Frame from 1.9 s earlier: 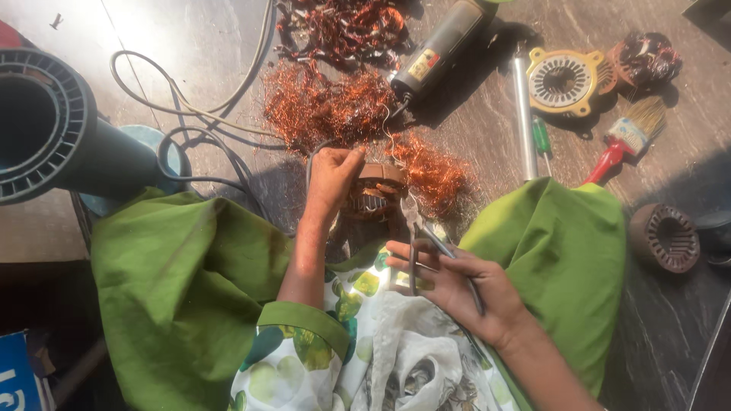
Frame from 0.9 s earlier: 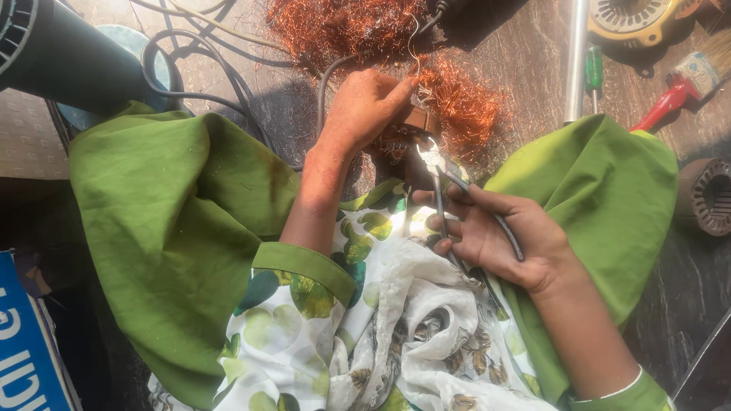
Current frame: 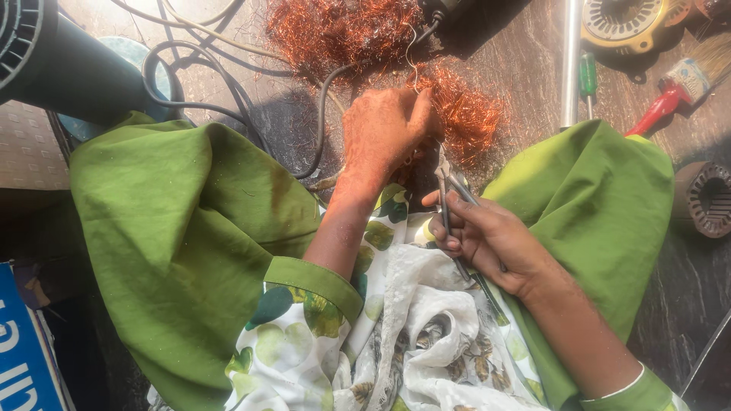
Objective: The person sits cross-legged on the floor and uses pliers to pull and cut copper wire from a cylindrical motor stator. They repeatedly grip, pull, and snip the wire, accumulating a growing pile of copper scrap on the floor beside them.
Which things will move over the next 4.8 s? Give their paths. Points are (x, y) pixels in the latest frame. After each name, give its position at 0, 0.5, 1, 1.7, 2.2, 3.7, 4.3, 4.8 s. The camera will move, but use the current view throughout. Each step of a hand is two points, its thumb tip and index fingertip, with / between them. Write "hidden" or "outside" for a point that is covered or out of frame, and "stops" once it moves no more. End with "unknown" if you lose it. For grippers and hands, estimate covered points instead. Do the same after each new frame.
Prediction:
metal cutting pliers: (451, 194) (451, 190) (430, 165) (429, 157) (434, 178) (430, 156) (457, 142) (517, 137)
brown motor stator with copper windings: (411, 135) (409, 139) (395, 145) (397, 142) (405, 128) (400, 148) (418, 152) (439, 215)
small tuft of copper wire: hidden hidden hidden hidden hidden hidden (414, 135) (454, 164)
left hand: (430, 92)/(416, 110) (430, 94)/(422, 110) (395, 86)/(388, 120) (388, 88)/(388, 116) (392, 83)/(396, 111) (388, 95)/(379, 124) (400, 106)/(406, 126) (450, 137)/(449, 161)
right hand: (453, 197)/(430, 204) (455, 190)/(429, 203) (415, 198)/(430, 192) (431, 193)/(445, 160) (443, 189)/(418, 198) (438, 193)/(447, 169) (482, 156)/(475, 128) (532, 93)/(542, 79)

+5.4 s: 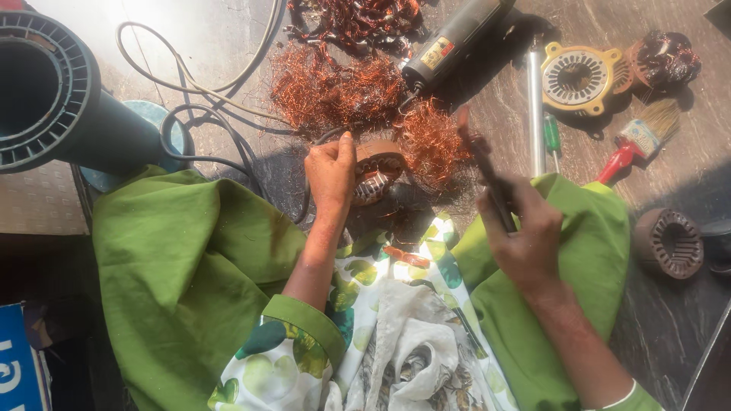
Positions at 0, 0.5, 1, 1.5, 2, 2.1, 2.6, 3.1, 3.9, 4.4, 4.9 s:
metal cutting pliers: (488, 174) (485, 187) (448, 159) (472, 171) (465, 177) (471, 178) (451, 177) (456, 169) (444, 208) (435, 234) (422, 230)
brown motor stator with copper windings: (375, 171) (380, 170) (385, 174) (382, 175) (388, 173) (395, 177) (404, 193) (401, 190) (394, 178) stops
small tuft of copper wire: (463, 120) (467, 138) (436, 133) hidden hidden hidden hidden hidden hidden hidden hidden
left hand: (345, 131)/(350, 155) (383, 145)/(373, 153) (397, 169)/(371, 147) (395, 170)/(371, 165) (390, 180)/(380, 155) (400, 184)/(387, 157) (399, 155)/(394, 167) (399, 197)/(385, 170) (393, 171)/(382, 154) (400, 161)/(394, 161) (397, 151)/(389, 167)
right hand: (481, 196)/(491, 178) (480, 208)/(475, 193) (446, 169)/(449, 158) (479, 177)/(458, 159) (471, 203)/(464, 191) (473, 203)/(470, 190) (443, 212)/(436, 196) (444, 204)/(436, 179) (445, 249)/(427, 213) (461, 269)/(423, 238) (455, 233)/(416, 227)

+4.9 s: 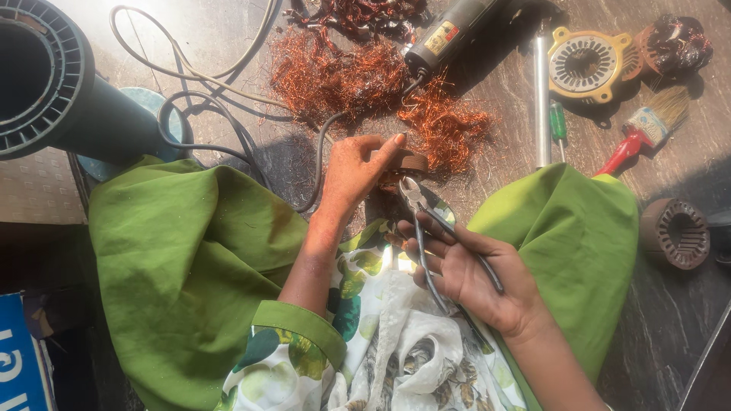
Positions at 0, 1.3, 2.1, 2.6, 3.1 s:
metal cutting pliers: (426, 219) (442, 228) (403, 233) (416, 218) (417, 215)
brown motor stator with copper windings: (399, 169) (401, 174) (378, 158) (392, 164) (392, 164)
left hand: (400, 139)/(392, 156) (408, 148)/(401, 155) (362, 114)/(367, 144) (382, 126)/(385, 152) (383, 128)/(384, 153)
right hand: (459, 223)/(419, 216) (461, 229)/(440, 224) (423, 254)/(421, 273) (427, 245)/(408, 228) (435, 250)/(411, 218)

